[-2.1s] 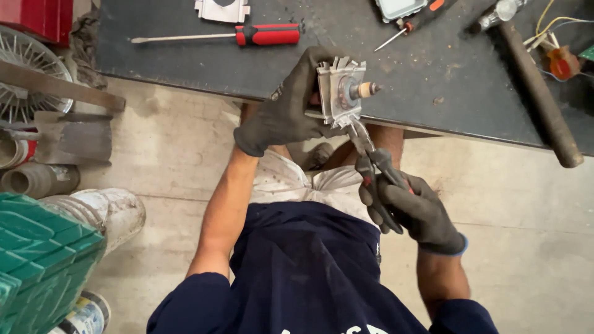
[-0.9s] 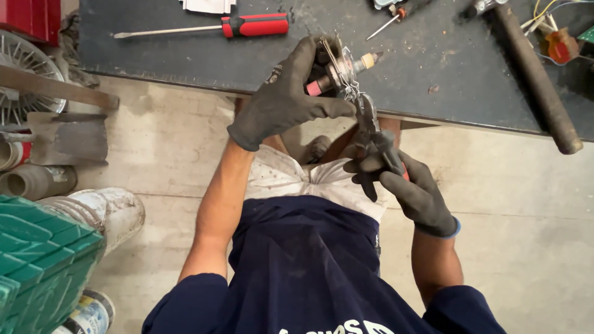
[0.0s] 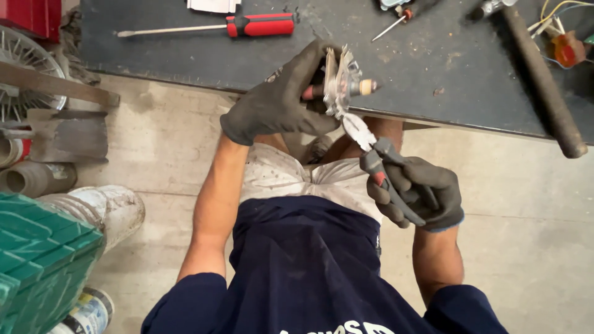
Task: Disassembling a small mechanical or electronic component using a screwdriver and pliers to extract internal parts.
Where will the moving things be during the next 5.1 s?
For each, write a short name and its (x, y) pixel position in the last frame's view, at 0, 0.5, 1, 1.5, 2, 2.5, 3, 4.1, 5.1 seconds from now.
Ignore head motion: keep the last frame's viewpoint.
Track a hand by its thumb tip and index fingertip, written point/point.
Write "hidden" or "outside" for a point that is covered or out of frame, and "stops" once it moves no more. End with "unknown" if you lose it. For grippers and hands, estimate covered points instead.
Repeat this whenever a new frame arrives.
finned metal magnetron core: (341, 86) (340, 75) (340, 75) (338, 77) (339, 89) (338, 95) (336, 95) stops
black and red cutting pliers: (381, 161) (371, 152) (368, 154) (364, 157) (352, 163) (345, 172) (347, 168) (350, 168) (352, 171)
left hand: (330, 130)/(345, 51) (341, 116)/(338, 44) (336, 119)/(337, 43) (333, 119)/(337, 45) (345, 122)/(350, 55) (345, 125)/(351, 60) (336, 139)/(350, 63) (340, 124)/(352, 63) (333, 132)/(348, 65)
right hand: (413, 169)/(412, 187) (391, 191)/(364, 180) (394, 190)/(363, 187) (386, 189)/(359, 169) (349, 181)/(334, 176) (345, 196)/(321, 183) (356, 196)/(320, 171) (352, 190)/(327, 180) (359, 195)/(326, 171)

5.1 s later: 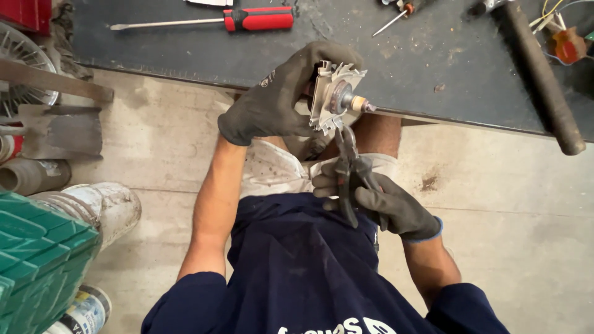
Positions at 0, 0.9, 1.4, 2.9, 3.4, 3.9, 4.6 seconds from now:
finned metal magnetron core: (336, 96) (334, 90) (335, 55) (333, 37) (336, 45) (338, 51) (341, 57)
black and red cutting pliers: (354, 170) (369, 180) (475, 56) (420, 125) (370, 133) (370, 131) (357, 138)
left hand: (335, 130)/(352, 62) (329, 134)/(348, 59) (332, 99)/(333, 15) (316, 32)/(323, 21) (326, 54)/(322, 17) (329, 64)/(324, 19) (337, 68)/(333, 23)
right hand: (361, 194)/(327, 169) (389, 200)/(341, 182) (455, 74)/(489, 39) (421, 158)/(397, 144) (382, 164)/(361, 166) (382, 161)/(357, 159) (347, 164)/(340, 165)

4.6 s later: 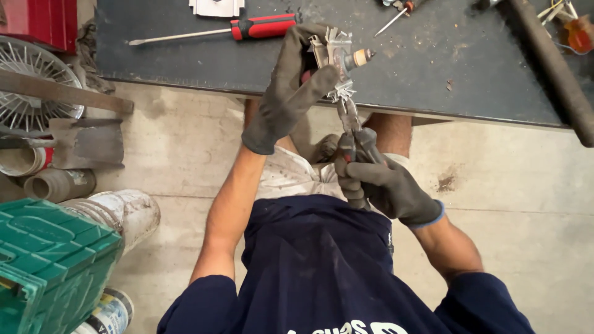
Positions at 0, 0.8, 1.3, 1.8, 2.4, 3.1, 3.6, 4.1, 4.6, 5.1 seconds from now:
finned metal magnetron core: (337, 65) (325, 52) (325, 44) (324, 42) (330, 46) (328, 51) (327, 51) (334, 58) (327, 56) (332, 57)
black and red cutting pliers: (357, 144) (319, 127) (361, 149) (458, 53) (471, 55) stops
small orange and black screwdriver: (408, 7) (408, 7) (408, 7) (408, 7) (425, 7) (397, 103) (388, 98) (383, 96) (382, 94) (393, 82)
left hand: (333, 76)/(326, 33) (317, 52)/(311, 34) (302, 34)/(313, 36) (285, 27)/(314, 28) (296, 38)/(314, 42) (302, 49)/(316, 51) (294, 45)/(319, 65) (334, 92)/(330, 47) (339, 92)/(319, 41) (336, 96)/(321, 40)
right hand: (351, 169)/(344, 170) (297, 149)/(292, 147) (353, 187)/(335, 150) (435, 77)/(468, 29) (441, 11)/outside (402, 117)/(403, 99) (385, 112)/(398, 90) (384, 108)/(395, 87) (391, 108)/(396, 83) (405, 94)/(405, 68)

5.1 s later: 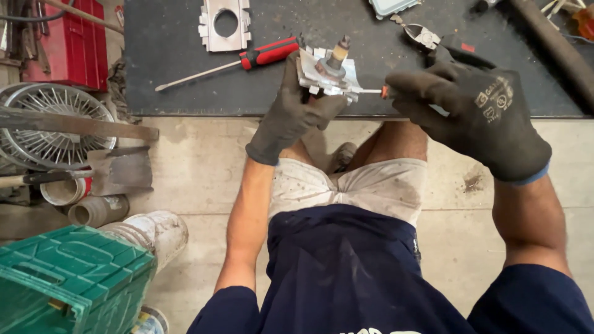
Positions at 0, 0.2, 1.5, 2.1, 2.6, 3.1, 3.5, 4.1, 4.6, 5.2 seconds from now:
finned metal magnetron core: (329, 72) (327, 68) (330, 80) (321, 82) (323, 78) (317, 79) (311, 75) (309, 66) (318, 80) (314, 85)
small orange and black screwdriver: (384, 92) (381, 93) (379, 114) (381, 108) (379, 106) (372, 113) (363, 113) (355, 110) (401, 104) (376, 105)
left hand: (335, 108)/(316, 57) (342, 100)/(319, 62) (348, 116)/(314, 59) (342, 106)/(305, 65) (347, 108)/(301, 58) (343, 105)/(298, 60) (339, 104)/(290, 58) (345, 102)/(303, 55) (325, 110)/(295, 58) (311, 113)/(296, 61)
right hand: (398, 102)/(395, 77) (391, 99)/(394, 79) (380, 124)/(380, 104) (384, 122)/(379, 105) (383, 113)/(371, 97) (372, 125)/(365, 104) (362, 125)/(359, 105) (331, 127)/(324, 106) (400, 127)/(393, 106) (380, 120)/(371, 101)

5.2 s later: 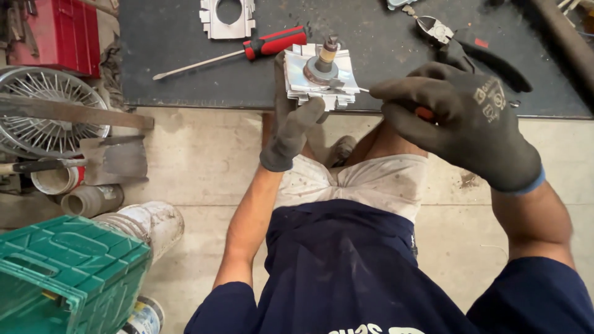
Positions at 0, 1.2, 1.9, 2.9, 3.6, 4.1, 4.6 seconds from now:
finned metal magnetron core: (319, 75) (296, 65) (282, 71) (285, 62) (290, 72) (284, 64) (283, 63)
small orange and black screwdriver: (386, 96) (355, 97) (336, 99) (344, 91) (356, 98) (345, 91) (340, 100)
left hand: (315, 104)/(301, 49) (283, 69)/(301, 79) (262, 68)/(298, 82) (272, 61)/(299, 84) (263, 68)/(299, 79) (256, 59)/(306, 70) (256, 53)/(307, 69)
right hand: (388, 113)/(380, 93) (354, 111)/(351, 96) (341, 112)/(336, 97) (352, 105)/(343, 91) (360, 111)/(348, 93) (348, 103)/(335, 86) (341, 110)/(334, 94)

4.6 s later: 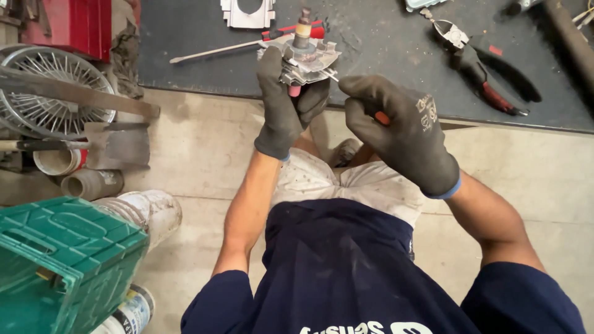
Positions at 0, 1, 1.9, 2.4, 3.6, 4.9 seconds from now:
finned metal magnetron core: (300, 58) (347, 57) (363, 26) (357, 49) (345, 70) (337, 96)
small orange and black screwdriver: (356, 96) (388, 43) stops
large red-handled flat screwdriver: (264, 40) (264, 40) (252, 24) (240, 35) stops
left hand: (274, 46)/(323, 65) (350, 88)/(310, 25) (264, 49)/(261, 35) (353, 68)/(341, 35) (351, 102)/(319, 62) (339, 122)/(321, 67)
right hand: (355, 108)/(349, 91) (349, 113)/(345, 46) (383, 47)/(403, 22) (394, 45)/(381, 18) (354, 100)/(360, 40) (333, 128)/(345, 75)

